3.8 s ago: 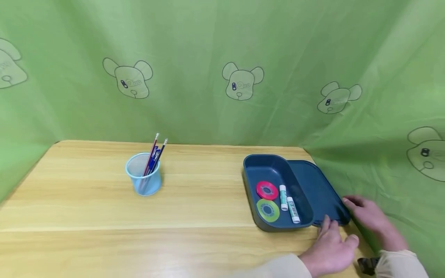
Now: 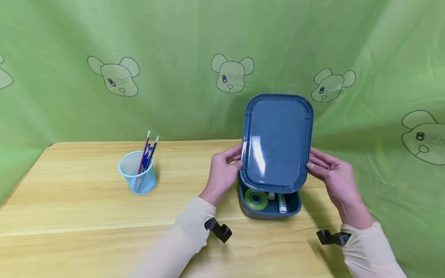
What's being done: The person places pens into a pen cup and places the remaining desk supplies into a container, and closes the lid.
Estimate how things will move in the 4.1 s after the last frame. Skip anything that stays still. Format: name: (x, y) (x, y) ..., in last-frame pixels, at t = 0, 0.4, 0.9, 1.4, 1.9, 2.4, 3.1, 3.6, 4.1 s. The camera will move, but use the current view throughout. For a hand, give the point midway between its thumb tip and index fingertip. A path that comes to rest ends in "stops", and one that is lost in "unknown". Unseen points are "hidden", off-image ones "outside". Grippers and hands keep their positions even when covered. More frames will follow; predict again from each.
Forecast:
dark blue container lid: (277, 144) (284, 139) (284, 158) (276, 175) (270, 176) (270, 177) (270, 177) (271, 178) hidden
left hand: (253, 153) (254, 148) (253, 146) (257, 160) (254, 162) stops
right hand: (316, 155) (326, 149) (321, 149) (305, 159) (300, 161) stops

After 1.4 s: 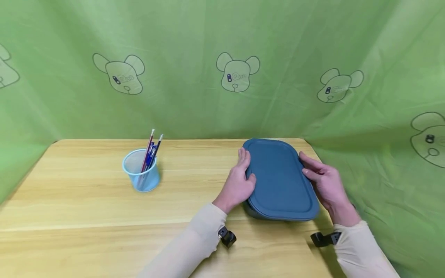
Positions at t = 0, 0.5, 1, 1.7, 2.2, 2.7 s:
right hand: (310, 160) (304, 163) stops

